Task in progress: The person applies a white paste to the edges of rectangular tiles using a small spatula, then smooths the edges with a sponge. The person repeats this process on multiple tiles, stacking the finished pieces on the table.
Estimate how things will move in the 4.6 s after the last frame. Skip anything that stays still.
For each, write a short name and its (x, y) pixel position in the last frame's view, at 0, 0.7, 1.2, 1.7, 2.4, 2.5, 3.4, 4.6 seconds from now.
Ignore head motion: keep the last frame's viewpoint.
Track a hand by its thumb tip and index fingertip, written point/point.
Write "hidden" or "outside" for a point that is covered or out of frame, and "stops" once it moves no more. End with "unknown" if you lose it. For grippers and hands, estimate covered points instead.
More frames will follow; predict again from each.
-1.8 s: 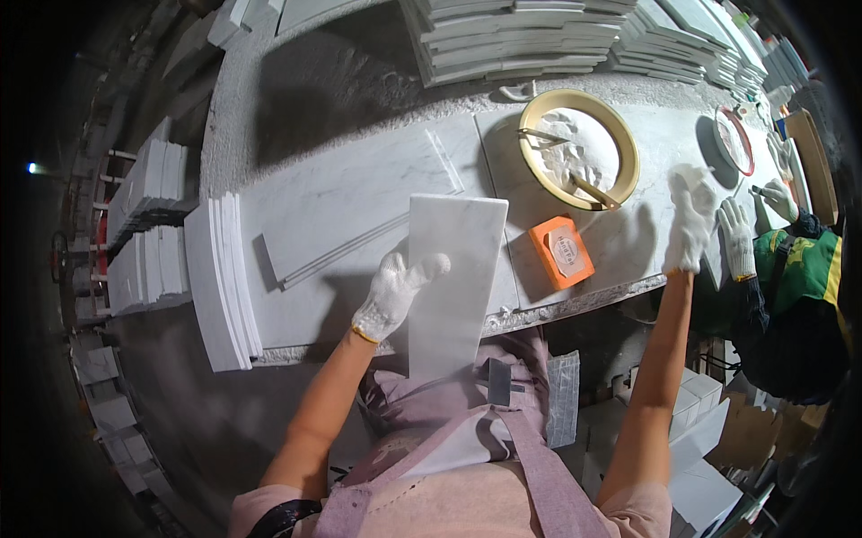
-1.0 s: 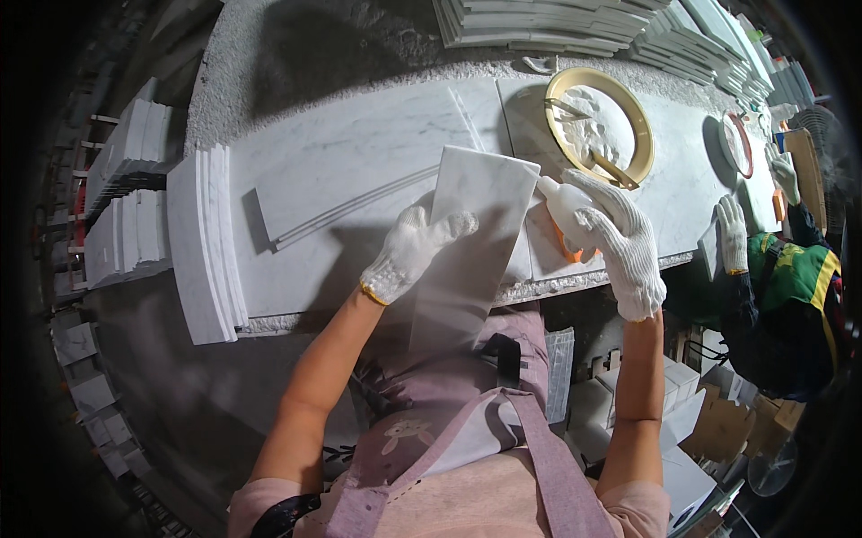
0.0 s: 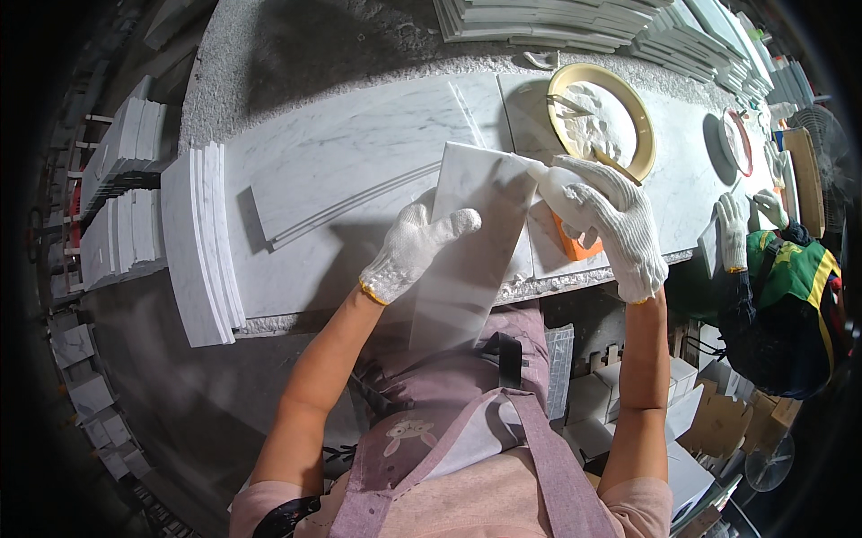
small translucent glue bottle: (559, 188) (558, 185) (633, 201) (665, 209) hidden hidden hidden (674, 202)
flat metal spatula blade: (614, 164) (614, 164) (614, 164) (614, 164) (614, 164) (614, 164) (593, 156) (547, 167)
left hand: (474, 224)/(450, 214) (457, 222)/(438, 222) (458, 231)/(445, 225) (470, 219)/(441, 226) (448, 223)/(430, 222) (444, 217)/(423, 225) (444, 218)/(423, 227) (427, 232)/(439, 213)
right hand: (575, 193)/(560, 165) (577, 189)/(561, 164) (648, 208)/(621, 165) (658, 202)/(663, 195) (629, 204)/(653, 178) (625, 186)/(637, 160) (617, 169)/(613, 162) (586, 189)/(581, 168)

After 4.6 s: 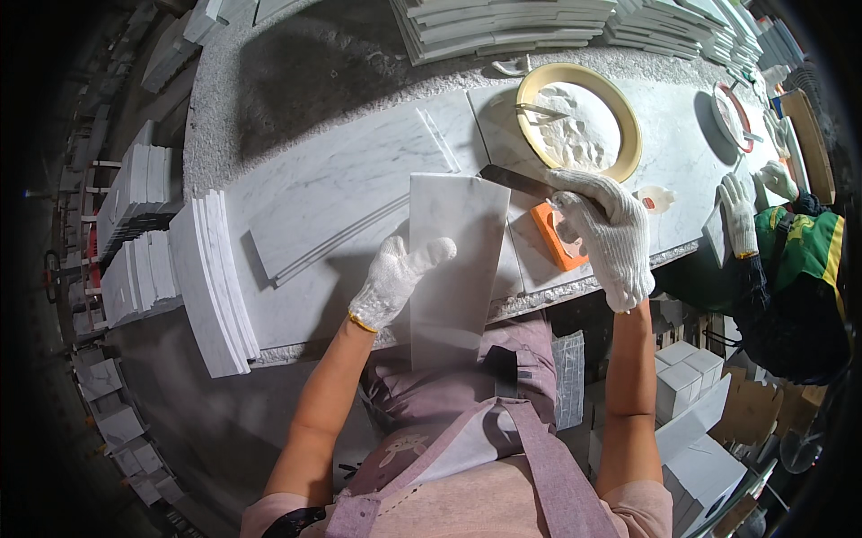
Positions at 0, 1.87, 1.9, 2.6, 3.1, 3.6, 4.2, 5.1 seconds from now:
flat metal spatula blade: (517, 182) (562, 166) (554, 170) (517, 185) (509, 184) (504, 187) (608, 164) (599, 167)
left hand: (423, 255)/(433, 235) (435, 254)/(418, 247) (435, 255)/(417, 248) (436, 255)/(430, 244) (429, 255)/(433, 236) (433, 253)/(418, 253) (447, 240)/(430, 245) (447, 233)/(443, 230)
right hand: (562, 198)/(554, 177) (597, 178)/(588, 168) (595, 184)/(585, 173) (559, 205)/(555, 180) (553, 201)/(546, 184) (552, 195)/(543, 182) (629, 183)/(627, 168) (646, 199)/(666, 194)

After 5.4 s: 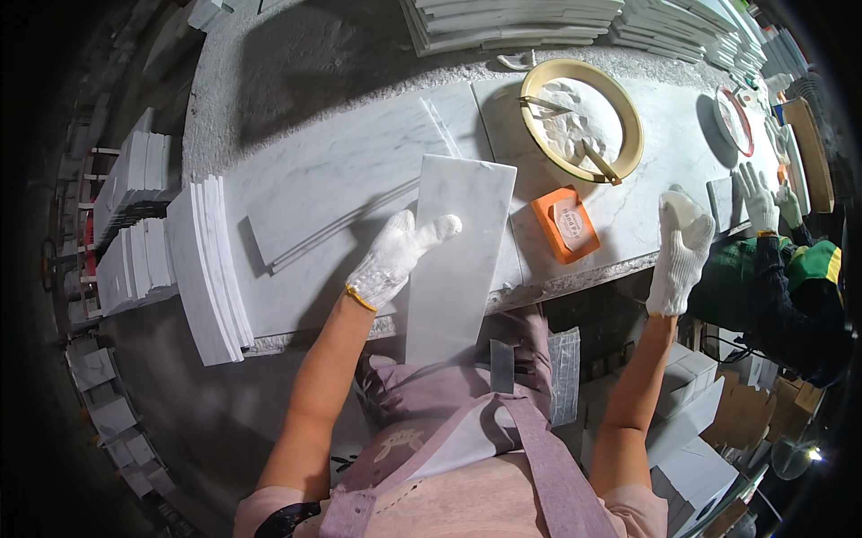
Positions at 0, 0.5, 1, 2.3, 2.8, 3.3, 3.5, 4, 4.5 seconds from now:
small translucent glue bottle: (677, 210) (545, 192) (528, 190) (526, 188) (596, 190) (665, 205) stops
left hand: (458, 223)/(449, 225) (459, 219)/(442, 231) (453, 237)/(451, 228) (433, 244)/(445, 223) (459, 227)/(455, 225) (458, 223)/(440, 234) (455, 226)/(430, 235) (447, 251)/(433, 245) (443, 264)/(418, 258)
right hand: (665, 209)/(680, 201) (552, 215)/(552, 170) (538, 206)/(532, 169) (535, 203)/(531, 169) (598, 206)/(584, 160) (651, 201)/(663, 189) (643, 200)/(664, 188) (675, 242)/(694, 235) (602, 180)/(613, 155)

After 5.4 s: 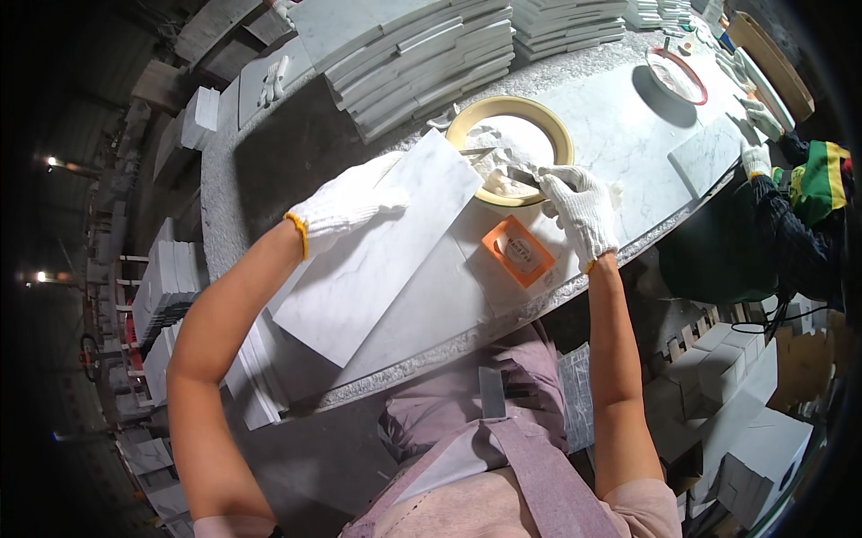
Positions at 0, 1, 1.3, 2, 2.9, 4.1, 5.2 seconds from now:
white rectangular marble tile: (380, 247) (372, 216) (370, 205) (361, 195) (375, 158) (349, 261) (347, 276)
flat metal spatula blade: (528, 179) (538, 181) (541, 187) (533, 187) (544, 177) (476, 238) (437, 212)
left hand: (401, 205)/(401, 162) (405, 203)/(438, 150) (385, 216)/(427, 197) (375, 221)/(407, 201) (413, 174)/(454, 162) (349, 241)/(342, 210) (398, 289)/(372, 228)
right hand: (545, 178)/(543, 175) (557, 200)/(559, 185) (560, 203)/(563, 187) (537, 188)/(539, 182) (564, 194)/(567, 175) (488, 251)/(480, 258) (449, 227)/(448, 203)

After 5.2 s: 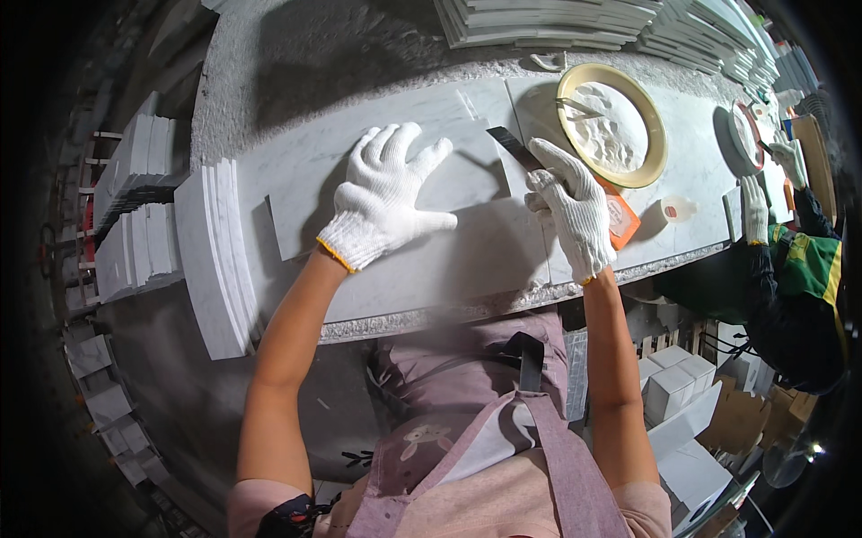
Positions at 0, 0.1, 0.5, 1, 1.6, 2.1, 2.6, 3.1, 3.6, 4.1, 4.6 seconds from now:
white rectangular marble tile: (388, 188) (387, 191) (388, 192) (388, 191) (387, 190) (387, 190) (386, 191) (388, 192) (389, 209) stops
flat metal spatula blade: (516, 151) (507, 154) (488, 154) (483, 151) (485, 158) (473, 174) (581, 217) (584, 221) (574, 200) (521, 209) (512, 221)
right hand: (536, 173)/(537, 147) (530, 175)/(529, 149) (518, 165)/(509, 149) (519, 164)/(505, 144) (520, 178)/(506, 160) (516, 178)/(496, 161) (591, 243)/(589, 206) (569, 248)/(555, 241) (563, 221)/(556, 222) (512, 245)/(526, 198) (503, 240)/(502, 197)

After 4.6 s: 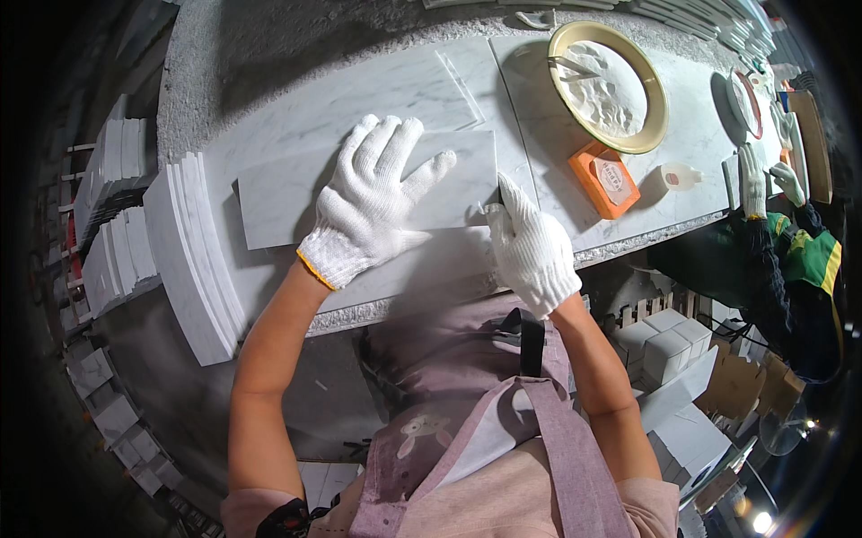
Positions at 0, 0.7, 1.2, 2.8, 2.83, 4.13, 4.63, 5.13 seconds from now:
white rectangular marble tile: (368, 188) (366, 138) (371, 136) (369, 136) (370, 137) (376, 131) (383, 113) (370, 173)
flat metal spatula blade: (504, 192) (586, 182) (516, 129) (470, 160) (468, 154) (457, 261) (464, 200) (470, 142)
left hand: (427, 232)/(452, 158) (406, 134)/(415, 106) (437, 99)/(433, 95) (432, 92)/(439, 87) (432, 92)/(438, 85) (429, 92)/(436, 90) (404, 58)/(387, 42) (363, 199)/(381, 141)
right hand: (494, 213)/(491, 165) (565, 210)/(540, 196) (547, 169)/(532, 123) (519, 161)/(481, 138) (517, 151)/(480, 129) (498, 253)/(468, 221) (513, 212)/(519, 178) (469, 181)/(459, 144)

